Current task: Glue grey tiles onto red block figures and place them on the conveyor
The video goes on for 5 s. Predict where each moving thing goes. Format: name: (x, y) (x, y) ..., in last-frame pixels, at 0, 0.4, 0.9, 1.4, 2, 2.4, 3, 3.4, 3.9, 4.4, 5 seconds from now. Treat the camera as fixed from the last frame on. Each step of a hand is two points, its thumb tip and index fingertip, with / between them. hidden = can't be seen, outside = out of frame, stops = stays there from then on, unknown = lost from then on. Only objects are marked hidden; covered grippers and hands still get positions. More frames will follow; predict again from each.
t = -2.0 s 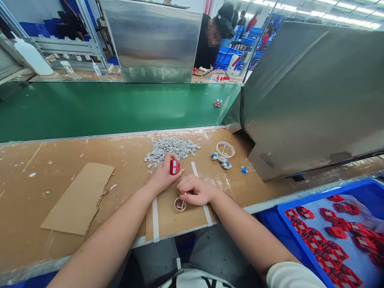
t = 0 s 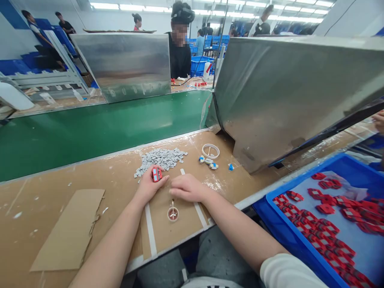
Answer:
red block figure body: (157, 174) (158, 175) (155, 176) (149, 174) (151, 175) (154, 176) (154, 176) (154, 178) (153, 178) (153, 181) (153, 186)
small grey tile: hidden hidden hidden (161, 167) (163, 166) (158, 175) (156, 174) (156, 175) (155, 174) hidden hidden
left hand: (168, 177)/(162, 172) (168, 178)/(163, 174) (166, 178)/(160, 176) (160, 171)/(156, 172) (160, 174)/(156, 172) (159, 178)/(157, 174) (160, 178)/(157, 174) (159, 177)/(157, 174) (160, 176)/(156, 172) (160, 180)/(153, 174) (159, 181)/(152, 177)
right hand: (168, 192)/(180, 194) (183, 161)/(183, 162) (180, 165)/(181, 167) (163, 167)/(163, 169) (162, 164)/(164, 164) (158, 175)/(158, 175) (158, 174)/(157, 175) (156, 176)/(158, 176) (156, 175)/(160, 169) (158, 178)/(160, 182) (157, 184)/(162, 187)

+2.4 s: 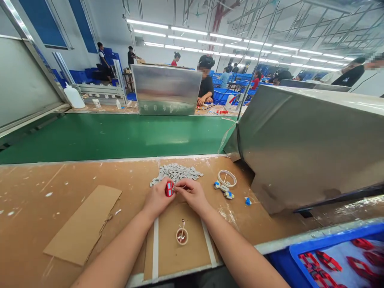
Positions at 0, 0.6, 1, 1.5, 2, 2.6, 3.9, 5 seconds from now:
red block figure body: (169, 189) (169, 189) (169, 190) (169, 190) (169, 193) (170, 199) (168, 193) (172, 186)
left hand: (173, 191)/(172, 187) (175, 192)/(172, 187) (174, 191)/(172, 187) (175, 190)/(172, 185) (175, 194)/(170, 186) (175, 195)/(170, 190) (175, 197)/(169, 188) (182, 191)/(176, 181)
right hand: (175, 188)/(174, 188) (175, 188)/(173, 189) (173, 189)/(174, 190) (174, 188)/(177, 183) (175, 192)/(176, 196) (175, 197)/(178, 202) (172, 195)/(177, 198) (181, 227)/(193, 231)

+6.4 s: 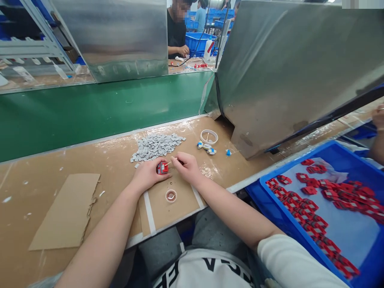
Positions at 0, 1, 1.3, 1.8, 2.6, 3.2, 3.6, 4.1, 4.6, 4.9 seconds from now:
red block figure body: (162, 167) (162, 168) (162, 168) (163, 168) (154, 161) (146, 159) (146, 158) (150, 157) (149, 159) (153, 158)
glue swab stick: (171, 162) (172, 161) (172, 162) (171, 164) hidden hidden (173, 194) stops
grey, yellow and blue figure head: (200, 145) (200, 145) (200, 145) (200, 145) (200, 145) (176, 146) (156, 147) (153, 151) (151, 154) (155, 151)
left hand: (170, 175)/(167, 165) (170, 174)/(166, 164) (170, 174)/(166, 164) (170, 174)/(166, 164) (165, 165)/(158, 157) (160, 162)/(150, 155) (156, 159)/(150, 153) (155, 160)/(151, 152) (153, 163)/(152, 153) (157, 164)/(155, 149)
right hand: (171, 158)/(182, 166) (174, 158)/(184, 166) (173, 157)/(183, 166) (170, 162)/(181, 168) (186, 160)/(190, 157) (187, 144)/(184, 144) (155, 148)/(155, 143) (155, 155)/(151, 149) (154, 158)/(149, 155) (156, 152)/(152, 149)

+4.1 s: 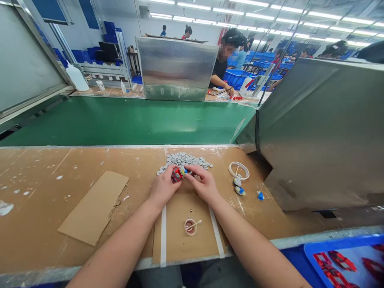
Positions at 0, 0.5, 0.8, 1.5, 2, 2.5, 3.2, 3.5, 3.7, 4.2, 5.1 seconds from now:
red block figure body: (176, 174) (176, 177) (180, 176) (184, 191) (185, 207) (188, 214) (188, 205) (186, 201) (184, 196) (184, 193) (180, 193)
grey, yellow and blue figure head: (184, 171) (180, 173) (184, 170) (187, 181) (190, 193) (194, 199) (193, 193) (191, 191) (189, 189) (187, 189) (186, 189)
left hand: (181, 179)/(179, 170) (177, 181)/(179, 171) (182, 184)/(182, 167) (192, 199)/(176, 191) (195, 218)/(178, 198) (200, 222)/(183, 206) (196, 211)/(176, 203) (191, 207)/(174, 200) (188, 203)/(173, 198) (186, 198)/(176, 197) (180, 199)/(170, 198)
right hand: (185, 175)/(182, 168) (183, 178)/(178, 173) (186, 172)/(181, 167) (190, 205)/(187, 185) (182, 213)/(192, 198) (185, 221)/(197, 208) (183, 214)/(199, 201) (182, 210)/(198, 200) (181, 208)/(196, 199) (181, 198)/(191, 196) (178, 203)/(190, 197)

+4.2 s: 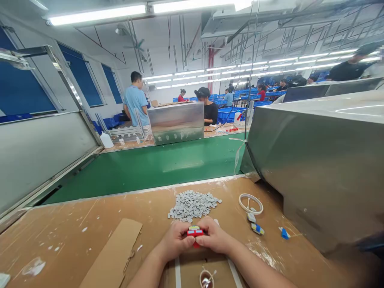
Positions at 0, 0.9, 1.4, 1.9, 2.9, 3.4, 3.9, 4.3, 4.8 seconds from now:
right hand: (192, 241)/(204, 239) (190, 248)/(203, 241) (187, 246)/(201, 240) (188, 248)/(202, 240) (193, 244)/(204, 242) stops

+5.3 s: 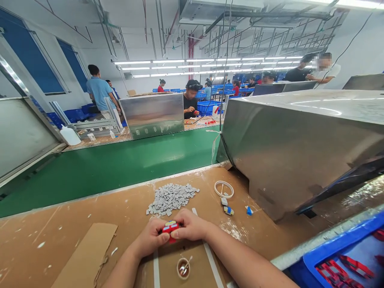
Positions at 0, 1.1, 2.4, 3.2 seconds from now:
red block figure body: (171, 230) (170, 231) (172, 231) (170, 216)
grey, yellow and blue figure head: (170, 223) (169, 224) (171, 224) (168, 210)
left hand: (168, 236)/(162, 239) (167, 236)/(162, 240) (169, 239)/(164, 241) (171, 218)/(171, 204)
right hand: (170, 238)/(183, 232) (168, 241)/(182, 233) (169, 242)/(183, 232) (166, 225)/(166, 217)

